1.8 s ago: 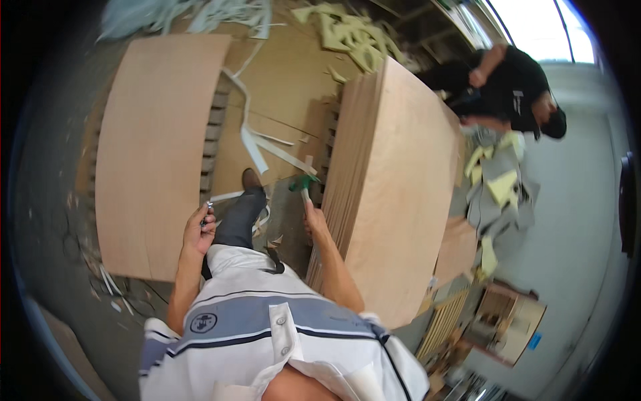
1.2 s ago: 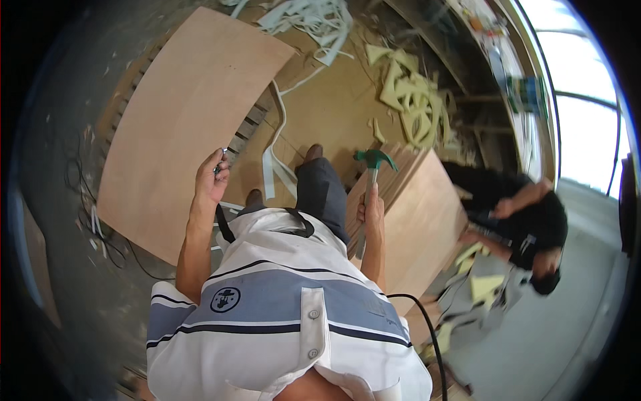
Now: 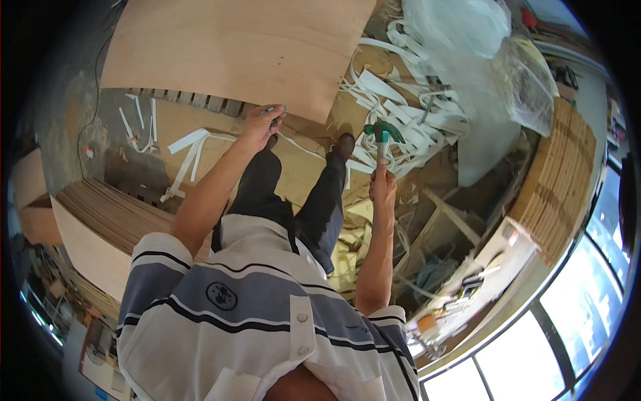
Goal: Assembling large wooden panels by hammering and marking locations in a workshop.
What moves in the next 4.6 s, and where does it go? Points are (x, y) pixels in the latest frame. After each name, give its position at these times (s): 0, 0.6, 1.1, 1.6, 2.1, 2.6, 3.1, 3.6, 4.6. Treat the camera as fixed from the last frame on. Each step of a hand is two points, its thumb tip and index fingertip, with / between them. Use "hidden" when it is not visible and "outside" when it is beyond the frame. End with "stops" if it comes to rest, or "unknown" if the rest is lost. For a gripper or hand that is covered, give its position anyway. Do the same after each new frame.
green-headed claw hammer: (382, 152) (379, 97) (375, 95) (369, 90) (401, 72) (417, 63) (370, 63) (329, 62) (328, 63)
handful of metal T-nuts: (273, 120) (328, 73) (333, 69) (334, 69) (304, 73) (279, 90) (279, 83) (268, 72) (273, 52)
small silver T-nut: hidden hidden hidden hidden hidden hidden hidden (276, 64) (284, 52)
left hand: (283, 108)/(284, 109) (336, 74)/(334, 75) (337, 72)/(335, 71) (339, 71)/(335, 70) (315, 64)/(309, 74) (288, 77)/(282, 86) (282, 72)/(283, 80) (271, 63)/(276, 61) (282, 50)/(279, 53)
right hand: (385, 160)/(374, 182) (380, 99)/(379, 113) (377, 99)/(372, 109) (372, 94)/(370, 106) (390, 77)/(385, 81) (412, 58)/(406, 60) (371, 68)/(369, 81) (331, 66)/(340, 74) (328, 67)/(337, 76)

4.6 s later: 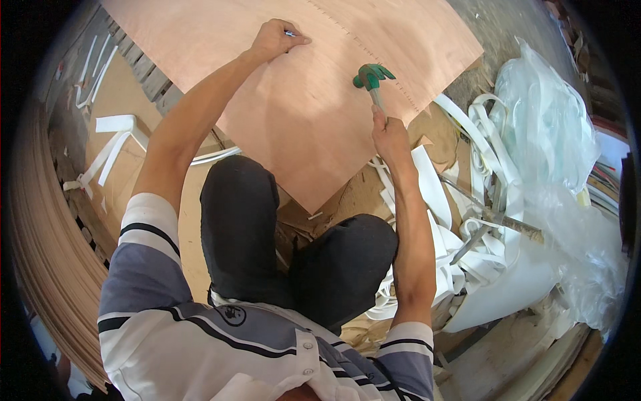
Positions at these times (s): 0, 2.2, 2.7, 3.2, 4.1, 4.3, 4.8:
green-headed claw hammer: (378, 100) hidden (378, 121) (367, 123) stops
handful of metal T-nuts: (289, 34) (230, 66) (240, 67) (250, 69) (265, 43) (268, 41) (276, 39)
left hand: (307, 37)/(299, 42) (236, 51)/(238, 65) (230, 46)/(234, 53) (259, 50)/(267, 56) (292, 43)/(289, 47) stops
right hand: (374, 109)/(379, 134) outside (379, 129)/(388, 155) (369, 129)/(380, 153) (367, 134)/(372, 157) stops

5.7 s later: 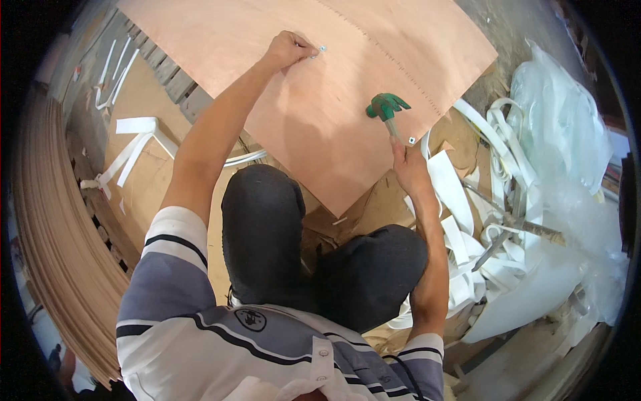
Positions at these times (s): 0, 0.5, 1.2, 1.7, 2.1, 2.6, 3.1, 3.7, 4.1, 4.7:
green-headed claw hammer: (392, 127) outside (472, 0) (438, 134) (432, 131) stops
handful of metal T-nuts: (298, 43) hidden hidden (257, 68) (318, 96) (358, 121) (371, 119) (380, 128) (382, 132) (386, 124)
small silver T-nut: hidden hidden hidden hidden hidden hidden (387, 136) (402, 147) stops
left hand: (318, 50)/(311, 53) (244, 58)/(250, 77) (252, 52)/(259, 70) (249, 53)/(259, 55) (337, 79)/(340, 89) (383, 119)/(376, 122) (384, 138)/(375, 124) (392, 142)/(388, 137) (394, 143)/(393, 139) (400, 140)/(393, 138)
right hand: (392, 139)/(397, 161) outside/(439, 48) (386, 46)/(401, 37) (441, 148)/(442, 163) (433, 139)/(437, 162) (423, 138)/(415, 151) (432, 139)/(421, 159) (429, 141)/(419, 161) stops

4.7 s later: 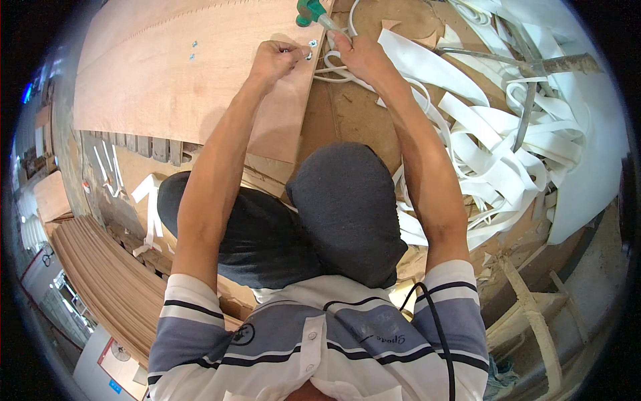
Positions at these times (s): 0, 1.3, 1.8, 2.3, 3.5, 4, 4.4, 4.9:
green-headed claw hammer: (329, 24) (335, 26) (342, 61) (401, 41) (315, 56) (328, 69) (223, 89) (72, 146)
handful of metal T-nuts: (284, 50) (287, 53) hidden hidden hidden (100, 298) hidden hidden
left hand: (309, 52)/(306, 56) (306, 48)/(300, 56) (226, 58)/(230, 75) (220, 56)/(226, 71) (169, 94)/(177, 104) (89, 254)/(95, 285) unknown
right hand: (333, 33)/(350, 56) (336, 36)/(355, 54) (351, 65)/(371, 72) (371, 68)/(385, 74) (269, 86)/(299, 93) (319, 69)/(340, 81) (197, 152)/(215, 169) (74, 180)/(71, 181)

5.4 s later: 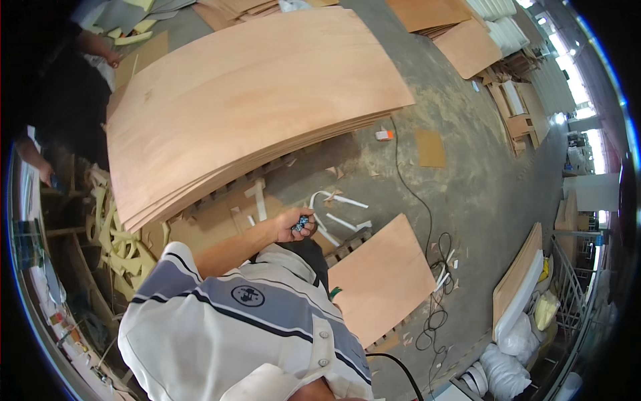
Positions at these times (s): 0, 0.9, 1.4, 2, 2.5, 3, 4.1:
green-headed claw hammer: (334, 295) (466, 157) (465, 109) (413, 66) (378, 69) (387, 59) (387, 59)
handful of metal T-nuts: (301, 223) (429, 108) (441, 89) (390, 95) (362, 100) (363, 99) hidden
large plywood sheet: (250, 100) (250, 100) (250, 100) (250, 100) (250, 100) (250, 100) (287, 123)
left hand: (313, 209)/(308, 219) (428, 102)/(431, 108) (432, 84)/(438, 86) (384, 86)/(388, 86) (361, 104)/(363, 105) (376, 103)/(375, 105) (409, 119)/(403, 120)
right hand: (339, 299)/(337, 302) (463, 169)/(460, 172) (460, 120)/(463, 123) (419, 75)/(419, 75) (388, 75)/(385, 73) (381, 61)/(382, 64) (387, 59)/(388, 64)

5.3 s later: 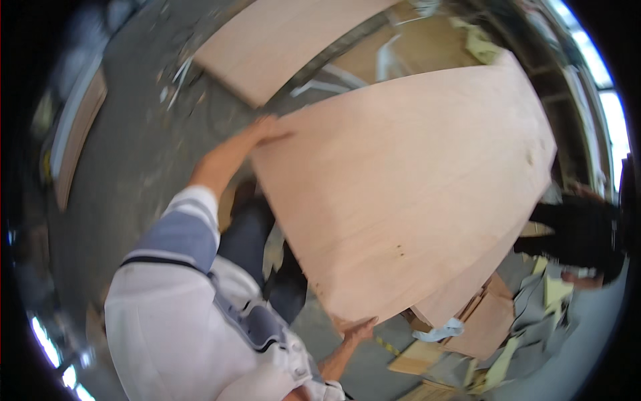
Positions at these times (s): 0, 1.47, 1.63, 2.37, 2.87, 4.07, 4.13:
large plywood sheet: (411, 180) (390, 89) (336, 64) (294, 36) stops
left hand: (291, 133)/(270, 125) outside outside (194, 77)/(198, 70) (214, 221)/(223, 211) (229, 277)/(229, 278) (227, 275)/(227, 276)

